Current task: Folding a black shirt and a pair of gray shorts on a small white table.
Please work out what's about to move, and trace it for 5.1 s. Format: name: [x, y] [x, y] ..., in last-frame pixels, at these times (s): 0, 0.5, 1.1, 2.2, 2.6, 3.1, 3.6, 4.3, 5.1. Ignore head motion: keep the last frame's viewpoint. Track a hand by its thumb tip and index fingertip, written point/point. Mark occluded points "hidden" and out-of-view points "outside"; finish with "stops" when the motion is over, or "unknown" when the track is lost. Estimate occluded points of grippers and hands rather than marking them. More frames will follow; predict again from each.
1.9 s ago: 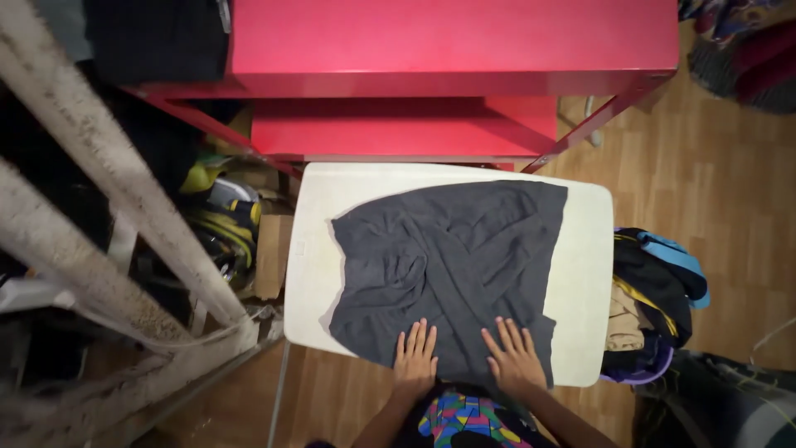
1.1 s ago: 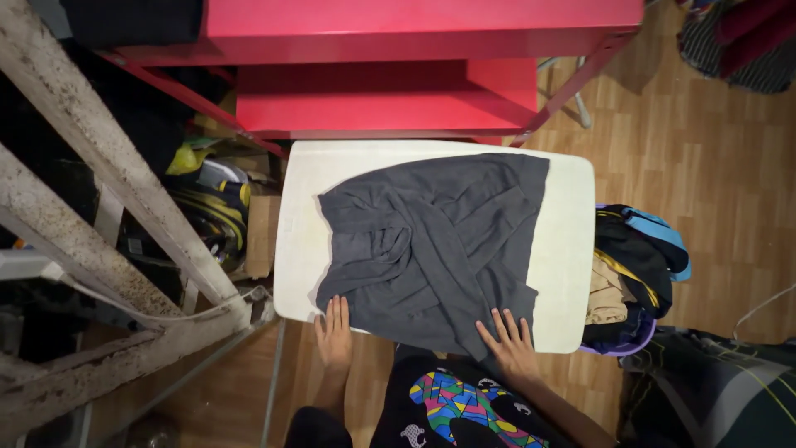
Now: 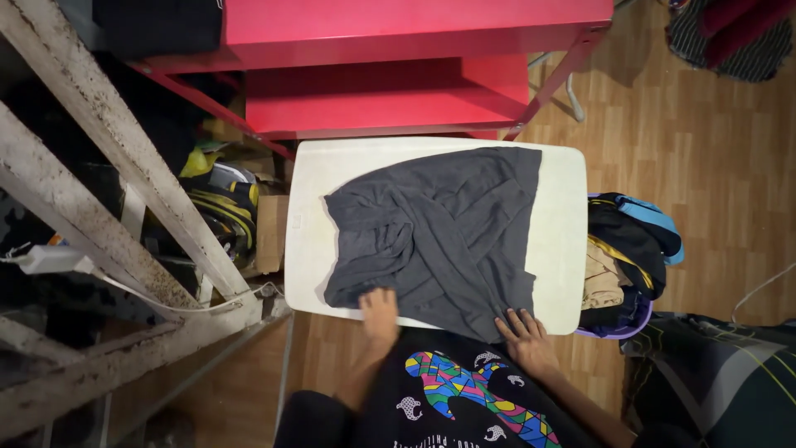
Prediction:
gray garment with red lettering: [434, 240] [429, 238] [430, 237] [432, 245] [432, 244] [425, 213] [427, 212] [428, 216] [438, 189]
left hand: [389, 312]/[390, 293] [375, 317]/[374, 305] [462, 281]/[463, 251] [337, 309]/[340, 301] [327, 310]/[337, 303] [324, 247]/[328, 244] [331, 239]/[337, 233] [332, 267]/[332, 260] [343, 170]/[342, 164]
right hand: [505, 339]/[495, 316] [505, 333]/[508, 298] [497, 313]/[499, 326] [507, 344]/[505, 319] [512, 340]/[510, 330] [538, 270]/[536, 268] [504, 258]/[498, 230] [492, 265]/[484, 247] [514, 153]/[515, 145]

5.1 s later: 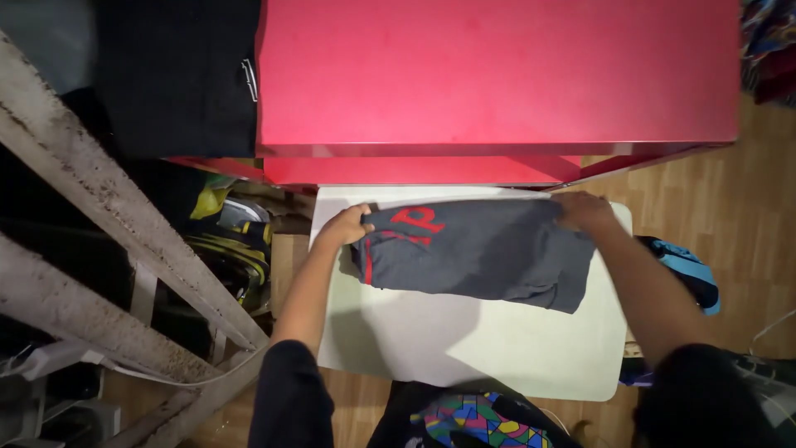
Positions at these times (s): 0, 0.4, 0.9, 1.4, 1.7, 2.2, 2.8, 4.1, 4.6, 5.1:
gray garment with red lettering: [474, 250] [475, 254] [467, 252] [474, 274] [527, 314] [499, 305] [479, 307] [473, 292] [473, 307] [476, 307]
left hand: [371, 225]/[369, 216] [435, 252]/[429, 223] [457, 277]/[459, 244] [485, 316]/[482, 272] [524, 335]/[522, 306] [431, 289]/[450, 282] [460, 326]/[425, 288] [459, 319]/[447, 290] [454, 313]/[448, 289] [480, 305]/[469, 276]
right hand: [558, 215]/[558, 202] [512, 241]/[523, 213] [546, 255]/[585, 258] [539, 296]/[548, 291] [603, 336]/[614, 329] [457, 343]/[469, 314] [504, 303]/[508, 293] [513, 255]/[525, 233] [503, 294]/[502, 296] [514, 322]/[513, 301]

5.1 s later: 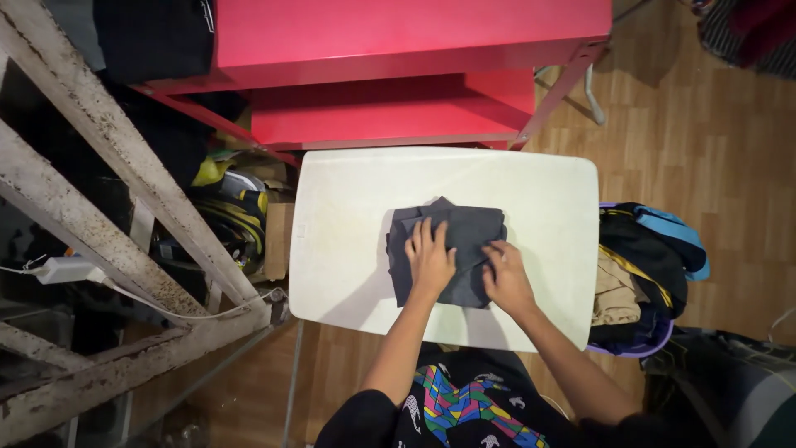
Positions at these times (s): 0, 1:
left hand: [452, 251]/[440, 223] [434, 263]/[418, 232]
right hand: [486, 268]/[485, 249] [456, 262]/[475, 248]

